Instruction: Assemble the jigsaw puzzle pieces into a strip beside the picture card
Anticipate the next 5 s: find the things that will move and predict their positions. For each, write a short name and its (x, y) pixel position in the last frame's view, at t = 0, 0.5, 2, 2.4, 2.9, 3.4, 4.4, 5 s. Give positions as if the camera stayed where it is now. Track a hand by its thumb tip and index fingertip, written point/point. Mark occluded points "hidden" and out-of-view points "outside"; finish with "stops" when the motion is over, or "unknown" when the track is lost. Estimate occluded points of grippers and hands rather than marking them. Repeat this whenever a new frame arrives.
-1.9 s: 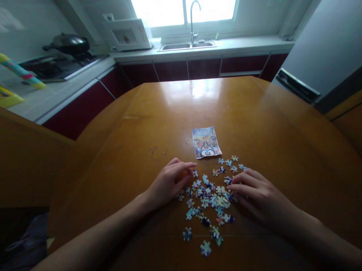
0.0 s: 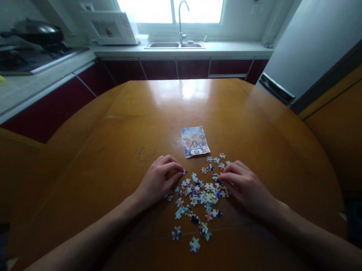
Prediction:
left hand: (182, 173)/(183, 173) (183, 174)/(191, 171) (208, 180)/(210, 182) (210, 183)/(206, 186) (209, 182)/(208, 183) (209, 189)/(211, 193) (214, 191)/(214, 194) (216, 184)/(216, 186)
right hand: (223, 180)/(218, 183) (224, 176)/(216, 176) (227, 184)/(226, 190) (227, 178)/(228, 185) (228, 181)/(227, 184) (229, 192)/(229, 200) (229, 201)/(224, 200) (229, 200)/(227, 205)

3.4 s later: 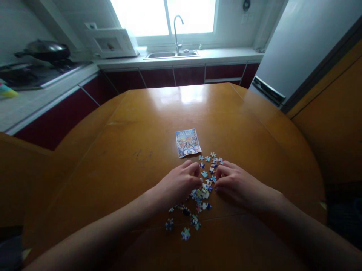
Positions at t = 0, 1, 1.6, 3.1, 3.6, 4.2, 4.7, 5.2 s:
left hand: (199, 185)/(201, 189) (204, 186)/(204, 189) (205, 180)/(206, 182) (213, 203)/(207, 205) (200, 207)/(202, 207) (191, 210)/(193, 211) (181, 184)/(184, 185) (174, 174)/(176, 176)
right hand: (216, 187)/(217, 194) (216, 195)/(212, 194) (217, 194)/(215, 198) (231, 183)/(227, 183) (213, 202)/(212, 207) (213, 199)/(214, 206) (212, 186)/(213, 191) (211, 184)/(212, 189)

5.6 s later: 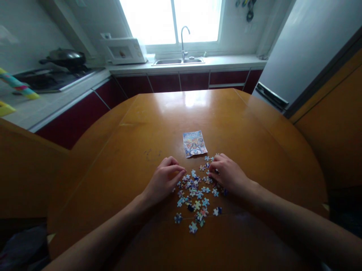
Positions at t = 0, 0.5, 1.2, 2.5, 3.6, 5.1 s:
right hand: (210, 173)/(210, 175) (211, 170)/(213, 171) (213, 167)/(210, 172) (211, 169)/(209, 171) (213, 168)/(211, 172) (219, 148)/(219, 149)

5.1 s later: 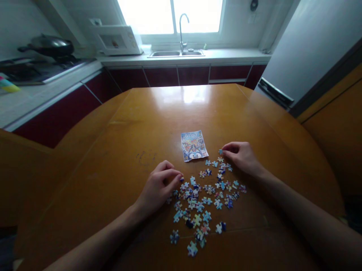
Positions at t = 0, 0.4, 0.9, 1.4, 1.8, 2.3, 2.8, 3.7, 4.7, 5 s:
right hand: (222, 152)/(221, 152) (223, 150)/(222, 151) (214, 170)/(210, 169) (215, 171)/(211, 171) (216, 182)/(220, 189) (224, 155)/(216, 153) (221, 155)/(222, 155) (219, 156)/(222, 160) (218, 157)/(216, 157) (219, 158)/(216, 158)

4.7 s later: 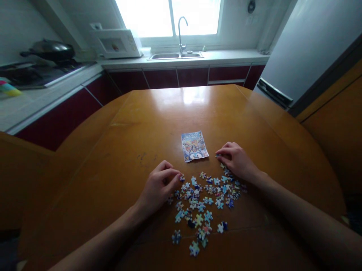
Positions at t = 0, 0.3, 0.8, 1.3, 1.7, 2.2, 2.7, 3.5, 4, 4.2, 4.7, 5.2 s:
left hand: (180, 176)/(182, 179) (183, 180)/(183, 179) (180, 173)/(181, 174) (176, 184)/(176, 180) (177, 205)/(180, 202) (183, 212)/(190, 208) (184, 229)/(193, 231) (188, 234)/(196, 232) (185, 231)/(192, 228) (188, 238)/(193, 236) (184, 199)/(192, 195) (187, 220)/(189, 218)
right hand: (218, 157)/(216, 157) (219, 158)/(216, 158) (230, 152)/(224, 152) (231, 161)/(228, 161) (223, 187)/(223, 191) (223, 232)/(217, 244) (228, 249)/(217, 255) (227, 236)/(219, 243) (224, 199)/(225, 201) (228, 179)/(228, 181) (229, 172)/(229, 174) (216, 222)/(217, 221)

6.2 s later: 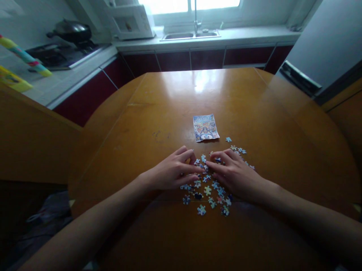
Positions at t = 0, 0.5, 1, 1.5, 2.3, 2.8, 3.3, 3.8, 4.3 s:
dark blue puzzle piece: hidden (200, 169) (200, 169) (185, 154) (184, 158) (182, 159) (183, 158) (186, 156) (197, 160)
left hand: (198, 178)/(205, 174) (198, 175)/(198, 175) (199, 173)/(198, 171) (184, 153)/(184, 155) (183, 157)/(185, 158) (181, 156)/(184, 155) (182, 158)/(182, 158) (185, 157)/(183, 156) (198, 161)/(197, 159)
right hand: (215, 174)/(205, 166) (219, 163)/(211, 162) (221, 162)/(214, 162) (221, 162)/(215, 162) (223, 162)/(217, 163) (225, 162)/(219, 162) (225, 160)/(218, 160) (225, 160)/(217, 160) (208, 167)/(203, 152)

